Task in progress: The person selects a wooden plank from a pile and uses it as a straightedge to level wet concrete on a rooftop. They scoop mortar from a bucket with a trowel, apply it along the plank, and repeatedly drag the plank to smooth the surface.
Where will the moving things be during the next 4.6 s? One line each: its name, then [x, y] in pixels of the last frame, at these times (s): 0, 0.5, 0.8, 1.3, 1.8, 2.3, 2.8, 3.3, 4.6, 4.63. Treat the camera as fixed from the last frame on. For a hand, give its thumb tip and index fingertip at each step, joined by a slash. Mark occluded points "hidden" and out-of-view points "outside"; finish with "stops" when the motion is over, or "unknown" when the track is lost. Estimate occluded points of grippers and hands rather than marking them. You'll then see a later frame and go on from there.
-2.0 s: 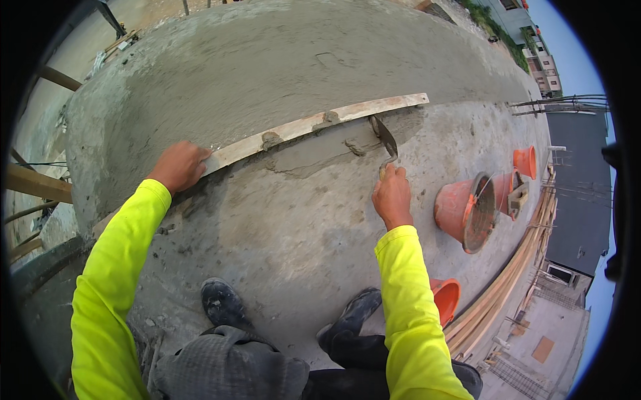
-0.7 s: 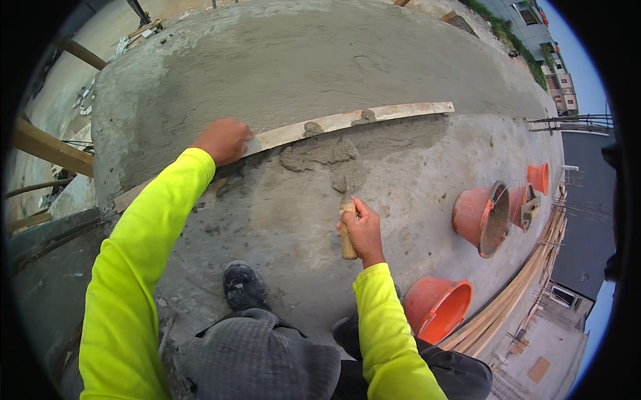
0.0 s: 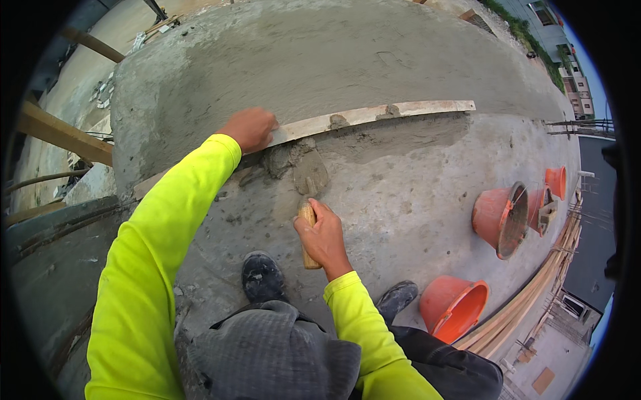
steel trowel with wooden handle: [311, 192] [296, 194] [305, 168] [261, 208] [291, 191] [310, 201] [478, 319] [454, 322] [489, 283] [489, 283]
wooden hand float: [547, 211] [547, 211] [547, 211] [547, 211] [547, 211] [547, 211] [547, 211] [547, 211] [533, 285] [516, 301]
left hand: [264, 135]/[272, 125] [266, 134]/[273, 125] [264, 135]/[270, 126] [264, 134]/[269, 126] [263, 134]/[270, 125] [260, 136]/[268, 126] [251, 131]/[258, 120] [230, 130]/[233, 122] [225, 131]/[225, 125] [225, 130]/[225, 124]
right hand: [301, 218]/[311, 198] [319, 234]/[313, 213] [331, 195]/[326, 177] [262, 226]/[272, 220] [287, 213]/[293, 214] [320, 232]/[329, 222] [473, 338]/[469, 336] [460, 344]/[458, 334] [509, 338]/[512, 328] [504, 351]/[507, 340]

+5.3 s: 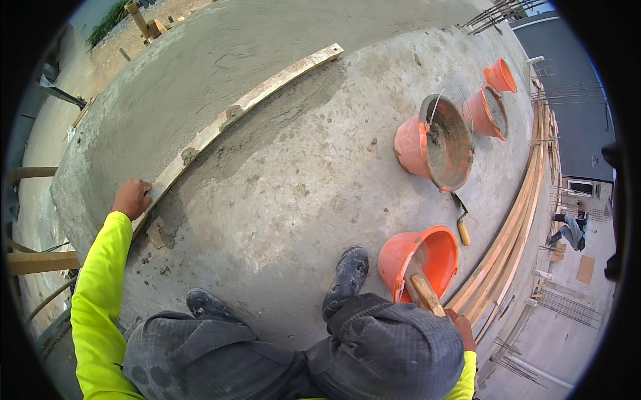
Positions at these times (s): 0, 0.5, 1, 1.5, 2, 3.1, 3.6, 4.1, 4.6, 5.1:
wooden hand float: [425, 292] [432, 194] [305, 125] [300, 118] [290, 109] [242, 180] [238, 164] [260, 190] [289, 117] [257, 139]
left hand: [147, 199]/[147, 191] [149, 200]/[157, 179] [149, 208]/[161, 180] [149, 211]/[162, 182] [149, 208]/[162, 183] [150, 208]/[164, 180] [150, 204]/[166, 179] [156, 203]/[172, 179] [151, 203]/[170, 177] [150, 199]/[169, 174]
right hand: [443, 332]/[445, 321] [453, 240]/[454, 228] [303, 121]/[304, 126] [292, 115]/[295, 122] [286, 105]/[280, 112] [222, 197]/[221, 201] [222, 172]/[225, 178] [310, 195]/[297, 179] [329, 95]/[314, 94] [296, 109]/[282, 106]

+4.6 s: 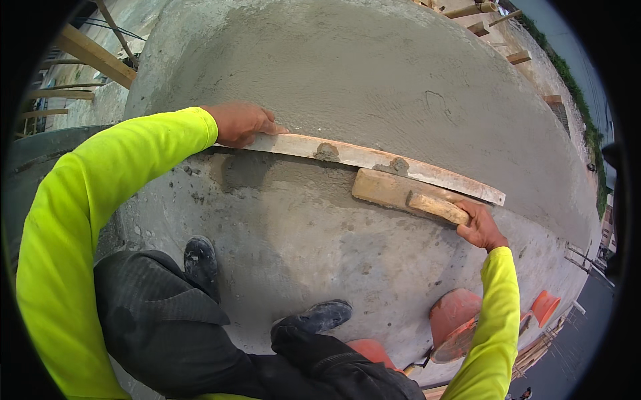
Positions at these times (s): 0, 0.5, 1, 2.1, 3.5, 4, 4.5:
wooden hand float: [419, 200] [383, 185] [276, 167] [306, 205] [318, 228] [307, 223] [343, 187]
left hand: [246, 134]/[287, 131] [250, 130]/[289, 128] [260, 128]/[289, 126] [256, 125]/[280, 120] stops
right hand: [460, 229]/[453, 210] [433, 213]/[427, 192] [298, 185]/[304, 166] [325, 237]/[342, 219] [411, 361]/[395, 363] [332, 259]/[341, 233] [372, 217]/[377, 193]

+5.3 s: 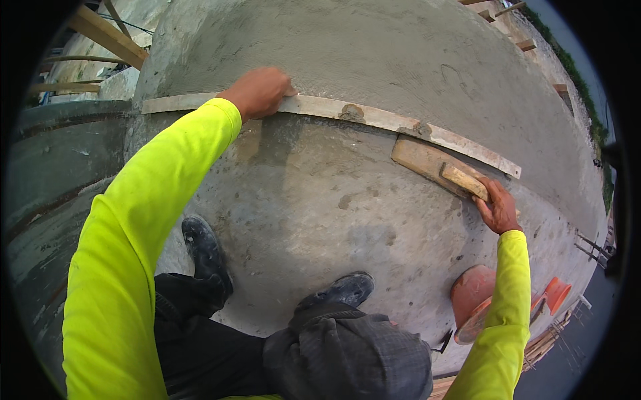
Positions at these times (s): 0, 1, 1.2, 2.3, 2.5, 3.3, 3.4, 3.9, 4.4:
wooden hand float: [449, 174] [510, 200] [503, 199] [274, 126] [253, 133] [378, 194] [376, 211] [455, 255] [413, 275]
left hand: [271, 95]/[286, 91] [262, 97]/[281, 91] [264, 97]/[283, 90] [307, 99]/[306, 102] [310, 99]/[309, 104] [290, 96]/[295, 91] [287, 96]/[293, 91] [277, 96]/[283, 87] [273, 85]/[280, 78]
right hand: [470, 196]/[473, 175] [526, 222]/[528, 207] [524, 221]/[526, 204] [349, 151]/[340, 128] [314, 161]/[306, 142] [385, 233]/[395, 205] [386, 246]/[396, 220] [443, 261]/[454, 259] [446, 350]/[445, 346]

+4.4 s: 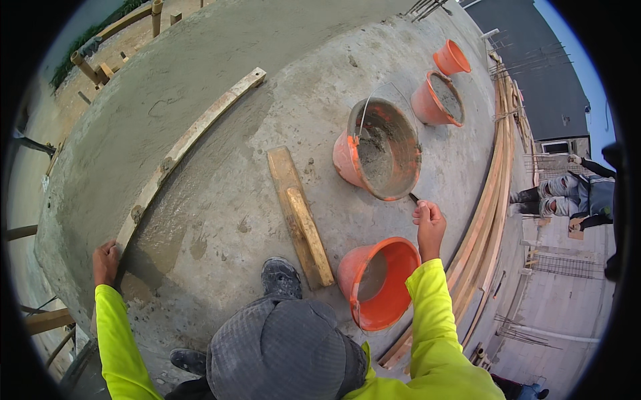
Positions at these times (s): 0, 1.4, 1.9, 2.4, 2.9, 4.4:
steel trowel with wooden handle: [417, 202] [404, 163] [386, 193] [407, 186] [294, 196] [170, 305]
left hand: [113, 249]/[113, 240] [342, 155]/[333, 133] [347, 164]/[338, 137] [193, 177]/[200, 156] [94, 300]/[96, 290] [98, 292]/[95, 299]
right hand: [417, 209]/[414, 208] [422, 200]/[425, 180] [394, 200]/[391, 183] [427, 197]/[415, 195] [307, 214]/[295, 208] [172, 338]/[163, 319]

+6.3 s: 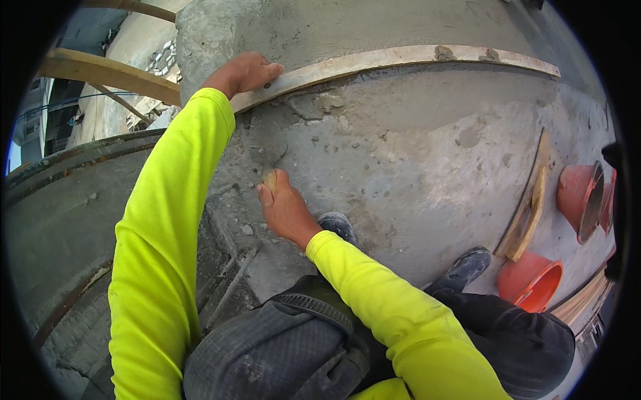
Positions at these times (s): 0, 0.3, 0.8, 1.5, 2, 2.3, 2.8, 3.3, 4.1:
steel trowel with wooden handle: [267, 158] [260, 166] [335, 156] [267, 176] [546, 175] [609, 246] [346, 153] [279, 155] [261, 154]
left hand: [280, 68]/[262, 77] [278, 66]/[265, 74] [277, 68]/[262, 75] [275, 67]/[264, 76] [262, 70]/[255, 76] [267, 71]/[259, 79] [302, 74]/[290, 77] [315, 79]/[300, 68] [321, 79]/[307, 72]
right hand: [264, 186]/[280, 174] [267, 198]/[277, 180] [347, 200]/[352, 172] [286, 196]/[285, 178] [560, 243]/[556, 199] [598, 274]/[610, 255] [364, 185]/[362, 171] [276, 207]/[281, 186] [286, 203]/[281, 177]

